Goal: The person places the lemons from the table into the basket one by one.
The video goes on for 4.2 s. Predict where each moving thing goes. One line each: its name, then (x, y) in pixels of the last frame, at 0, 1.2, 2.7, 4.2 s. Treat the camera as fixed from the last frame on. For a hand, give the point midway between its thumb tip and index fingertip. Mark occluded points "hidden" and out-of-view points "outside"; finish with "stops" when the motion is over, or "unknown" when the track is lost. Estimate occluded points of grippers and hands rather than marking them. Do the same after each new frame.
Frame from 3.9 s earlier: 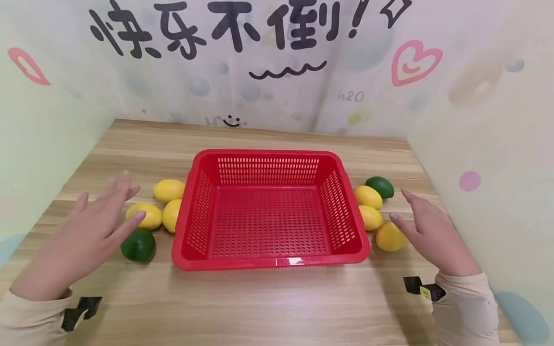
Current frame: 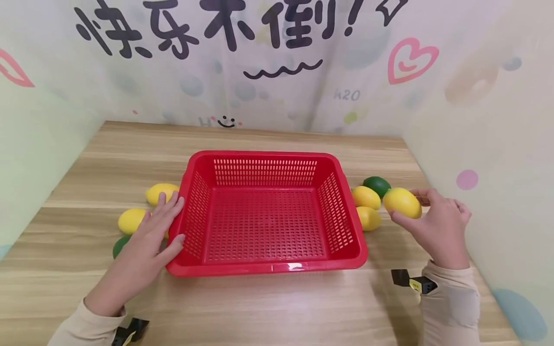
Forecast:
yellow lemon: (402, 204) (392, 185) (372, 169) (342, 163)
right hand: (401, 202) (392, 184) (372, 168) (342, 163)

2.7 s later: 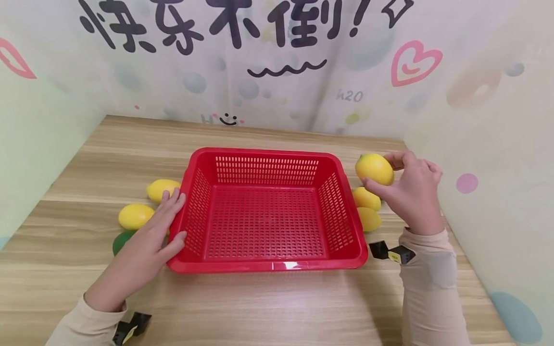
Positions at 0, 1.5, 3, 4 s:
yellow lemon: (374, 170) (345, 164) (307, 159) (294, 158)
right hand: (374, 170) (344, 164) (304, 160) (292, 159)

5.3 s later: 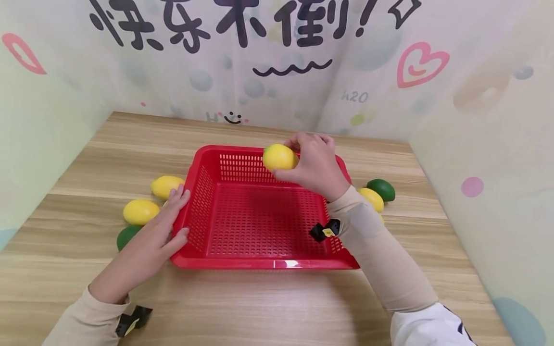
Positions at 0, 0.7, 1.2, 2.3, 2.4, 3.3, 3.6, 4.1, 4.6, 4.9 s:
yellow lemon: (280, 159) (271, 161) (263, 165) (251, 168) (250, 170) (241, 176) (238, 177) (234, 181) (230, 185) (229, 186)
right hand: (278, 159) (269, 163) (262, 167) (250, 170) (249, 171) (240, 178) (238, 178) (233, 181) (231, 186) (230, 186)

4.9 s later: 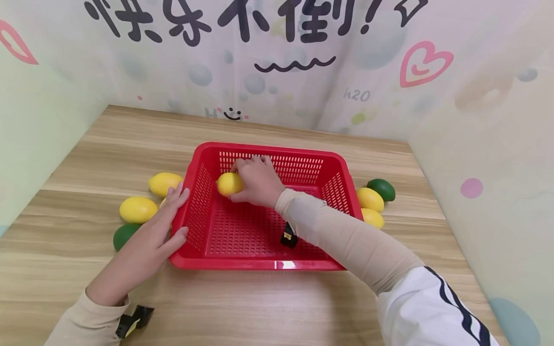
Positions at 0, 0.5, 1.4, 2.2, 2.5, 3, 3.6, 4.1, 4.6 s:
right hand: (230, 185) (231, 183) (229, 185) (225, 182) (227, 181) (225, 174) (231, 163) (251, 154) (277, 149)

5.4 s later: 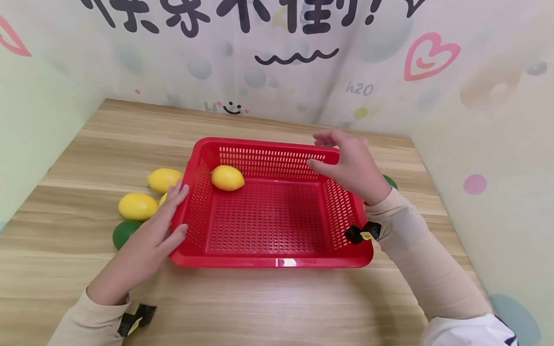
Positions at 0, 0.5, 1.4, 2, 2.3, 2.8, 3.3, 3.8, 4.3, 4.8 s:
right hand: (310, 149) (321, 154) (335, 159) (346, 164) (352, 169) (359, 179) (362, 186) (365, 196) (368, 208) (371, 211)

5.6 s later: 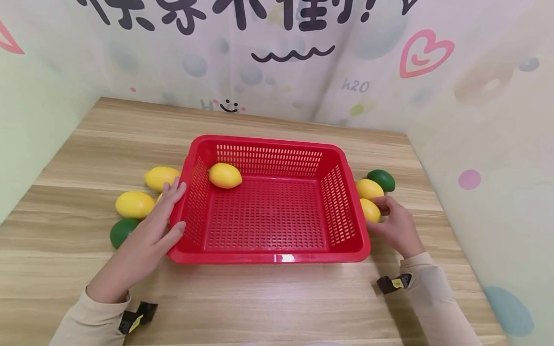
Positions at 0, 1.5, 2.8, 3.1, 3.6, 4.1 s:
yellow lemon: (369, 211) (395, 183) (383, 159) (381, 156) (372, 148) (360, 145)
right hand: (365, 211) (393, 182) (380, 159) (378, 155) (369, 148) (358, 144)

